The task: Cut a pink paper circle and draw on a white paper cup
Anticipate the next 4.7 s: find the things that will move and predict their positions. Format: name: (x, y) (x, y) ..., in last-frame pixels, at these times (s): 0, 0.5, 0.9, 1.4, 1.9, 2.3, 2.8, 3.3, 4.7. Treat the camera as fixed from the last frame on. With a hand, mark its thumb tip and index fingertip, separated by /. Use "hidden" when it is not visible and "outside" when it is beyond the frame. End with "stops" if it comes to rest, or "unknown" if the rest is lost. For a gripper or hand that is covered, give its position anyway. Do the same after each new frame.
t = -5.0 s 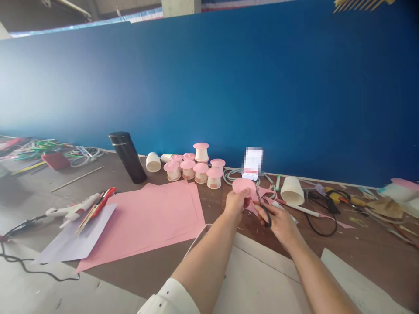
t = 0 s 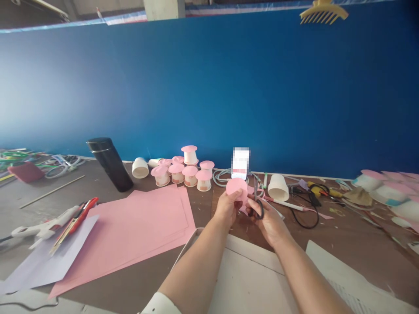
black-handled scissors: (257, 202) (262, 202) (248, 207) stops
right hand: (249, 199)/(246, 196) (253, 198)/(250, 193) (240, 207)/(240, 199) stops

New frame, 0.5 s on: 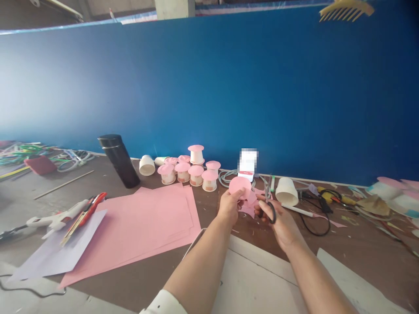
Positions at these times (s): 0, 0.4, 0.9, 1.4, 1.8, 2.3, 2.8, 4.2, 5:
black-handled scissors: (269, 205) (255, 210) stops
right hand: (260, 200)/(257, 196) (247, 210)/(246, 201) stops

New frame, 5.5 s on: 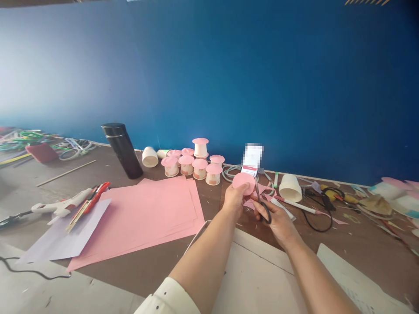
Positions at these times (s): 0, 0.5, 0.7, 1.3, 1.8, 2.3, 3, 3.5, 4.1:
pink paper circle: (244, 183) (245, 183) (245, 183) (244, 183) (245, 183) (244, 182) (244, 182) (243, 182) (233, 175)
left hand: (249, 183)/(246, 180) (250, 184)/(249, 180) (250, 184)/(249, 181) (250, 184)/(249, 181) (251, 183)/(249, 180) (251, 183)/(249, 179) (250, 182)/(248, 179) (249, 182)/(246, 178) (235, 179)/(232, 179)
right hand: (254, 203)/(250, 198) (256, 202)/(255, 209) (255, 202)/(257, 212) (256, 202)/(253, 204) (256, 202)/(252, 200) (256, 202)/(253, 202) (255, 203)/(253, 204) (255, 201)/(252, 198) (261, 197)/(257, 196)

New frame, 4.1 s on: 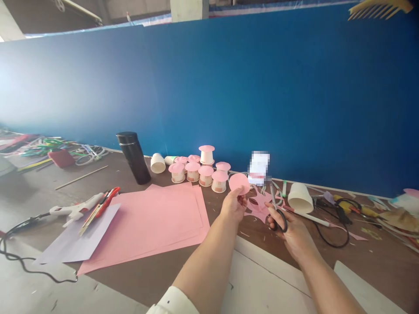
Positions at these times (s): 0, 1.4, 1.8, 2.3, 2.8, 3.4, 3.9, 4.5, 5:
pink paper circle: (239, 183) (250, 191) stops
left hand: (241, 187)/(238, 187) (256, 191)/(252, 188) stops
right hand: (269, 207)/(265, 206) (264, 211)/(258, 214) (264, 212)/(258, 208) stops

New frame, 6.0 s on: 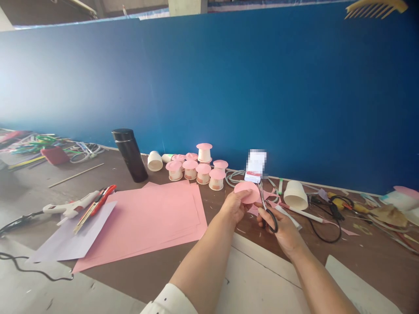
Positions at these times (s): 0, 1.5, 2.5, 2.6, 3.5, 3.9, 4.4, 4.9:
right hand: (258, 208)/(255, 211) (257, 209)/(253, 206) (257, 209)/(254, 210) (257, 209)/(256, 217) (257, 210)/(258, 220) (258, 209)/(258, 220) (257, 209)/(253, 206) (257, 209)/(253, 206)

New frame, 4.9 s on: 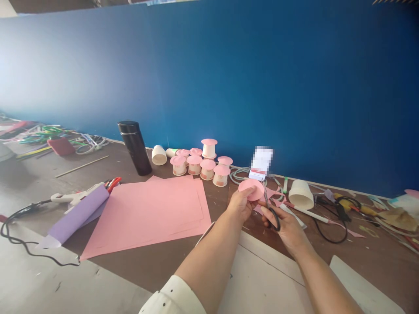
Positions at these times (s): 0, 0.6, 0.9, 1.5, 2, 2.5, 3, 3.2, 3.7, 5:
right hand: (262, 207)/(258, 203) (262, 207)/(257, 204) (263, 207)/(263, 217) (265, 207)/(265, 217) (264, 207)/(264, 217) (264, 207)/(260, 210) (265, 208)/(259, 208) (264, 209)/(258, 204) (263, 207)/(258, 204) (263, 208)/(260, 213)

